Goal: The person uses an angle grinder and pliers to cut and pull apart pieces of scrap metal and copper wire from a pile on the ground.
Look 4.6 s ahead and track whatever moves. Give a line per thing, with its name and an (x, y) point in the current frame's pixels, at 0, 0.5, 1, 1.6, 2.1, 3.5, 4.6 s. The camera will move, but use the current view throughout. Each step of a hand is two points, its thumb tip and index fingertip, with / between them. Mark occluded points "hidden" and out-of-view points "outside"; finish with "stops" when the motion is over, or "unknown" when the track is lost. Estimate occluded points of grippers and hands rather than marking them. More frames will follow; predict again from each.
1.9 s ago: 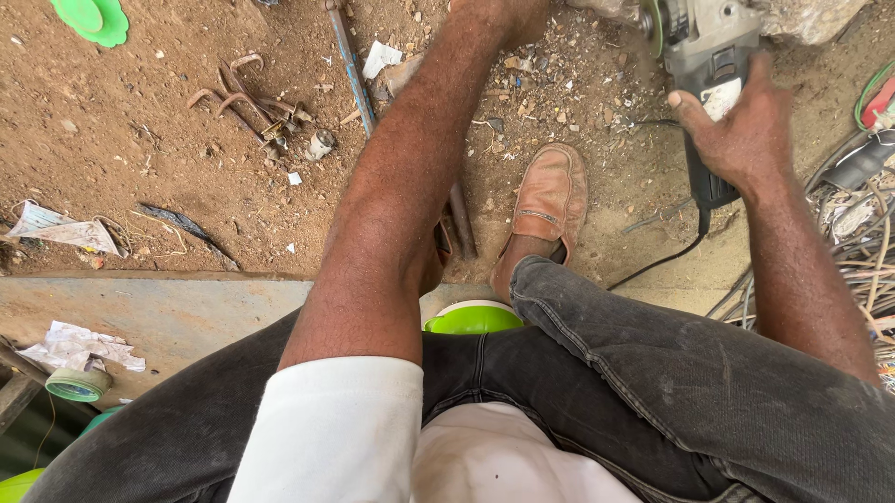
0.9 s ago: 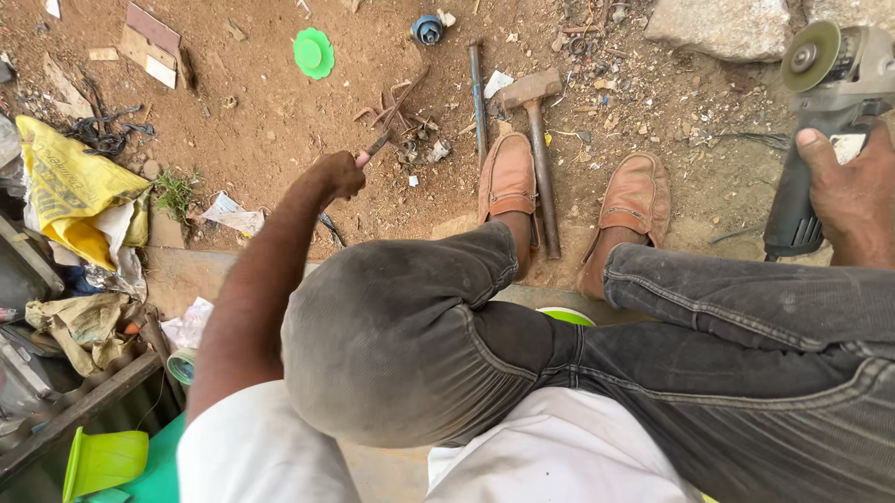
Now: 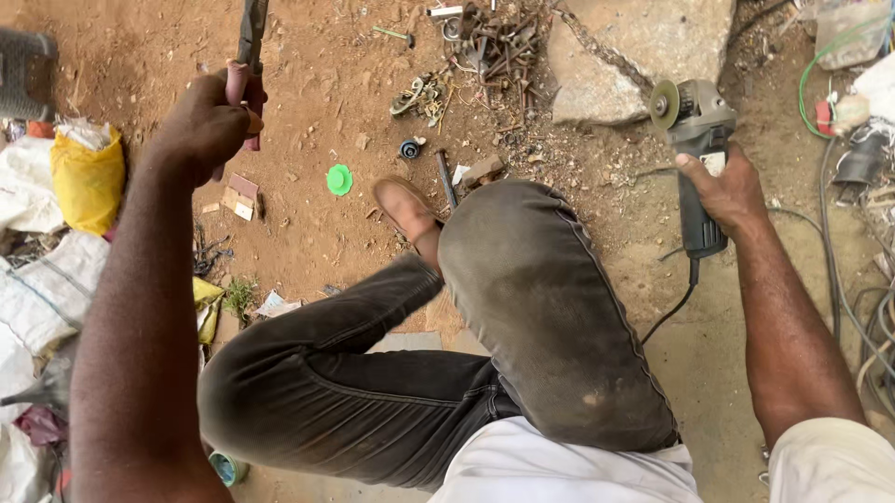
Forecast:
grey angle grinder: (699, 156) (715, 137) (744, 128) (721, 152) (704, 165) (711, 165) (704, 173)
pink-handled pliers: (243, 73) (482, 138) (539, 110) (554, 122) (562, 135) (564, 138) (551, 82)
left hand: (260, 125)/(264, 113) (479, 154)/(484, 151) (540, 134)/(542, 133) (536, 146)/(528, 137) (547, 149)/(542, 152) (553, 142)/(538, 135) (543, 85)/(535, 68)
right hand: (681, 161)/(710, 152) (684, 153)/(721, 123) (713, 154)/(764, 105) (690, 168)/(739, 139) (676, 174)/(707, 161) (683, 178)/(712, 163) (678, 182)/(706, 171)

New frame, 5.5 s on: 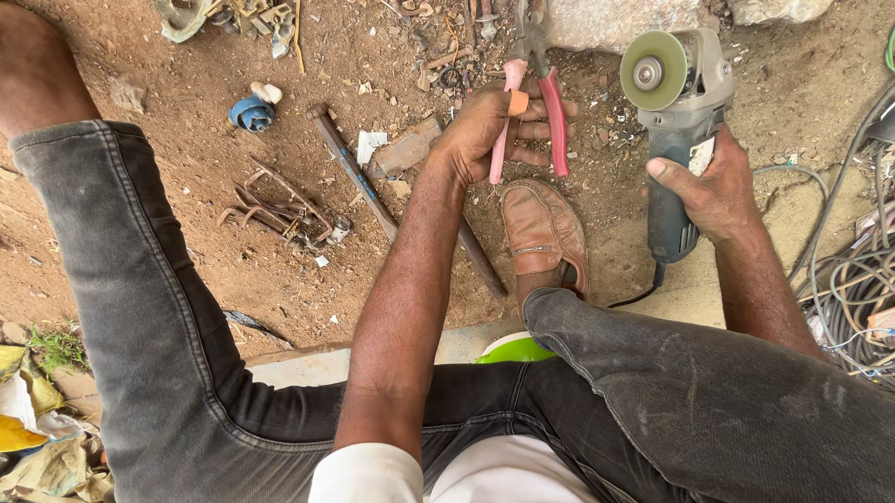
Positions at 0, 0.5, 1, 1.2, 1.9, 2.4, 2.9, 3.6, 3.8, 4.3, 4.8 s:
grey angle grinder: (678, 140) (677, 140) (695, 141) (697, 141) (684, 132) (691, 135) (688, 136) (669, 139) (673, 139) (690, 138) (703, 107)
pink-handled pliers: (531, 77) (533, 66) (531, 80) (533, 87) (524, 71) (555, 67) (562, 71) (564, 66) (565, 66) (544, 60) (543, 60)
small rusty scrap metal fitting: (588, 26) (588, 26) (588, 26) (588, 26) (588, 26) (588, 26) (622, 40) (638, 31) (638, 31) (609, 43) (593, 60)
left hand: (531, 97)/(551, 84) (528, 78)/(562, 77) (531, 115)/(524, 107) (530, 120)/(526, 117) (516, 111)/(502, 85) (542, 104)/(534, 81) (555, 99)/(537, 73) (544, 108)/(539, 68) (546, 105)/(538, 67) (534, 86)/(520, 58) (528, 93)/(513, 58)
right hand: (653, 162)/(680, 129) (653, 162)/(678, 127) (668, 165)/(691, 128) (672, 160)/(692, 125) (656, 155)/(697, 107) (661, 158)/(698, 115) (655, 159)/(705, 109) (633, 161)/(676, 130) (637, 159)/(683, 129) (650, 165)/(704, 115) (663, 140)/(721, 89)

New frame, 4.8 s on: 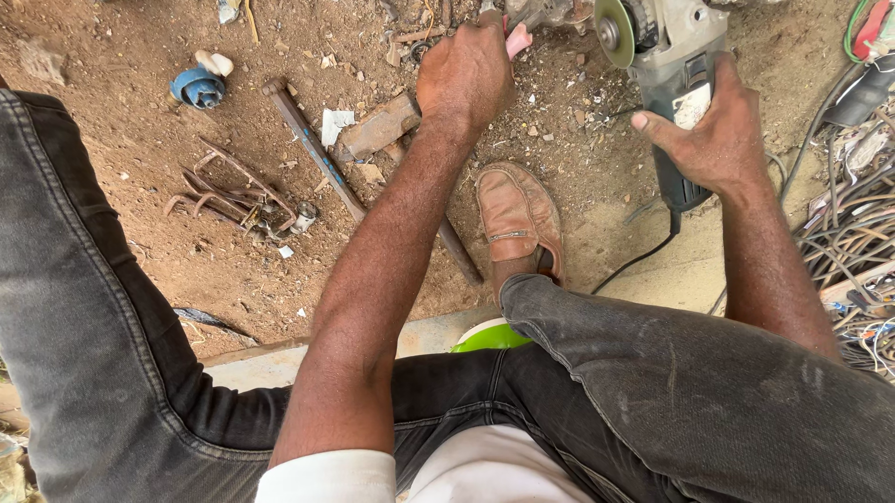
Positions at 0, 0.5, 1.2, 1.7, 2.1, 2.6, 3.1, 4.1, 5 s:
grey angle grinder: (677, 87) (674, 87) (670, 85) (675, 88) (671, 90) (664, 88) (661, 92) (652, 104) (652, 103)
pink-handled pliers: (516, 36) (520, 38) (528, 32) (541, 26) (547, 27) stops
small rusty scrap metal fitting: (578, 14) (566, 24) (555, 32) (554, 37) (556, 38) (550, 32) (551, 34) stops
left hand: (501, 72)/(485, 33) (496, 59)/(480, 28) (498, 50)/(484, 40) (505, 42)/(488, 24) (510, 40)/(493, 12) (509, 34)/(491, 18) (509, 33)/(492, 15) (513, 33)/(495, 18) (513, 36)/(496, 11)
right hand: (637, 121)/(694, 69) (635, 117)/(688, 67) (627, 118)/(691, 61) (634, 120)/(702, 63) (630, 121)/(698, 64) (619, 119)/(707, 59) (619, 126)/(693, 69) (613, 131)/(694, 80) (614, 132)/(677, 87)

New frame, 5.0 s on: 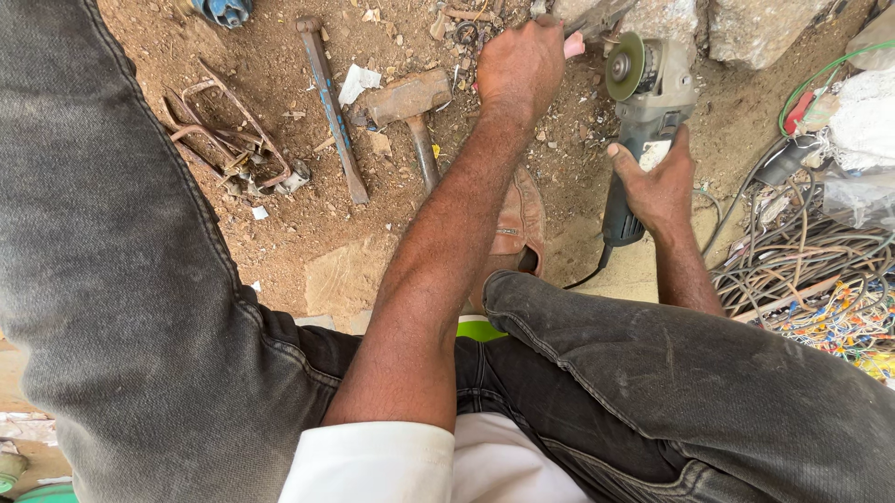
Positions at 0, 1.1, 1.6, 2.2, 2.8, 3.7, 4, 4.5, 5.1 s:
grey angle grinder: (645, 133) (655, 150) (649, 151) (649, 152) (648, 153) (648, 153) (647, 155) (643, 158) (643, 161)
pink-handled pliers: (573, 43) (552, 45) (534, 27) (518, 24) (534, 19) (532, 8) (513, 9) (489, 20) (504, 17)
small rusty scrap metal fitting: (606, 43) (616, 28) (657, 6) (650, 10) outside (691, 0) outside outside hidden
left hand: (539, 44)/(528, 18) (528, 76)/(521, 47) (514, 64)/(493, 46) (487, 55)/(474, 29) (508, 47)/(506, 4) (509, 13)/(499, 5) (479, 39)/(474, 4) (480, 24)/outside (492, 13)/outside
right hand: (612, 150)/(664, 125) (627, 160)/(660, 141) (625, 162)/(656, 141) (624, 163)/(655, 141) (621, 166)/(656, 144) stops

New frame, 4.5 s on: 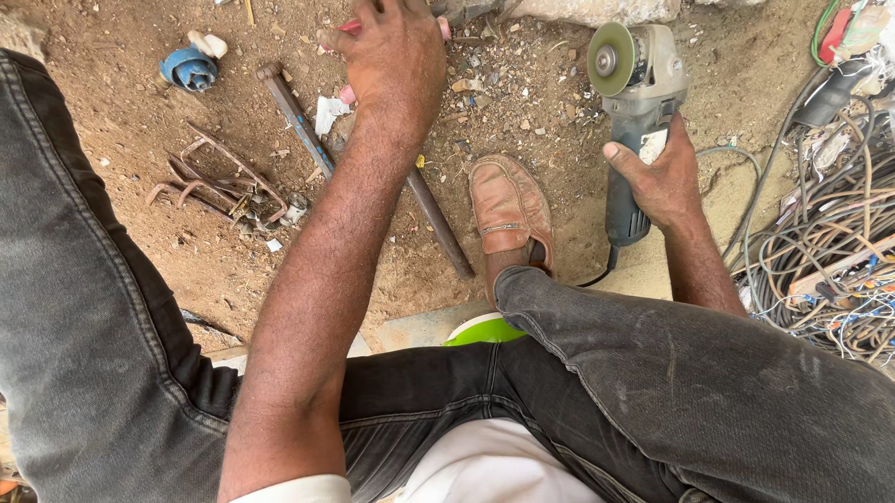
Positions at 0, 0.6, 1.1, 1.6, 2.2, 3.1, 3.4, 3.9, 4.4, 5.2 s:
grey angle grinder: (638, 129) (638, 132) (636, 133) (637, 132) (635, 124) (632, 104) (635, 86) (638, 130) (655, 150) (574, 189)
pink-handled pliers: (442, 24) (458, 16) (464, 8) (469, 17) (475, 27) (480, 28) (478, 29) (468, 29) (471, 34) (267, 255)
left hand: (433, 31)/(396, 8) (444, 15)/outside (431, 21)/outside unknown
right hand: (607, 147)/(648, 110) (608, 150)/(651, 112) (606, 150)/(650, 117) (610, 151)/(649, 120) (604, 144)/(648, 104) (597, 125)/(653, 78) (599, 109)/(651, 59) (616, 154)/(633, 119) (705, 149)/(661, 132) (563, 193)/(562, 177)

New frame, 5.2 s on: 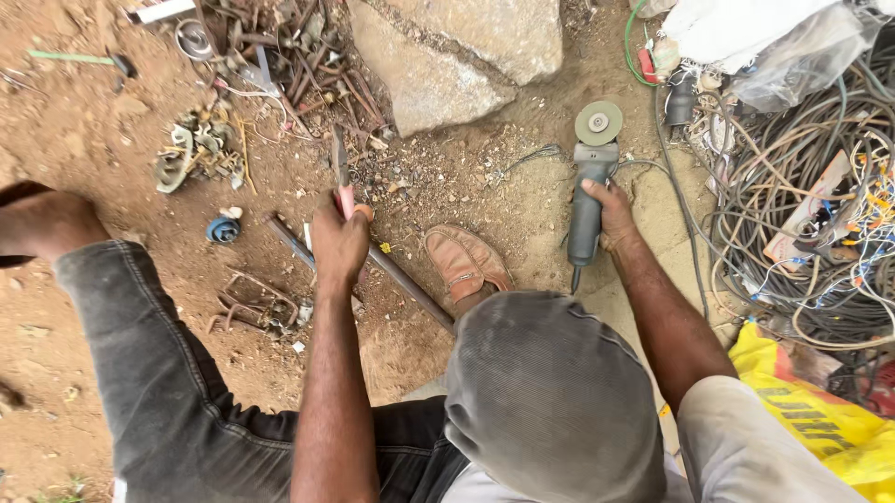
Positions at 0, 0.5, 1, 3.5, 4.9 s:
grey angle grinder: (592, 179) (630, 183) (783, 183) (856, 228) hidden
pink-handled pliers: (345, 191) (308, 329) (368, 186) outside (396, 57)
left hand: (362, 210)/(351, 201) (322, 345)/(323, 316) (387, 219)/(377, 180) (382, 76)/(351, 21) (379, 124)/outside
right hand: (582, 183)/(583, 177) (626, 178)/(629, 168) (714, 208)/(722, 203) outside outside

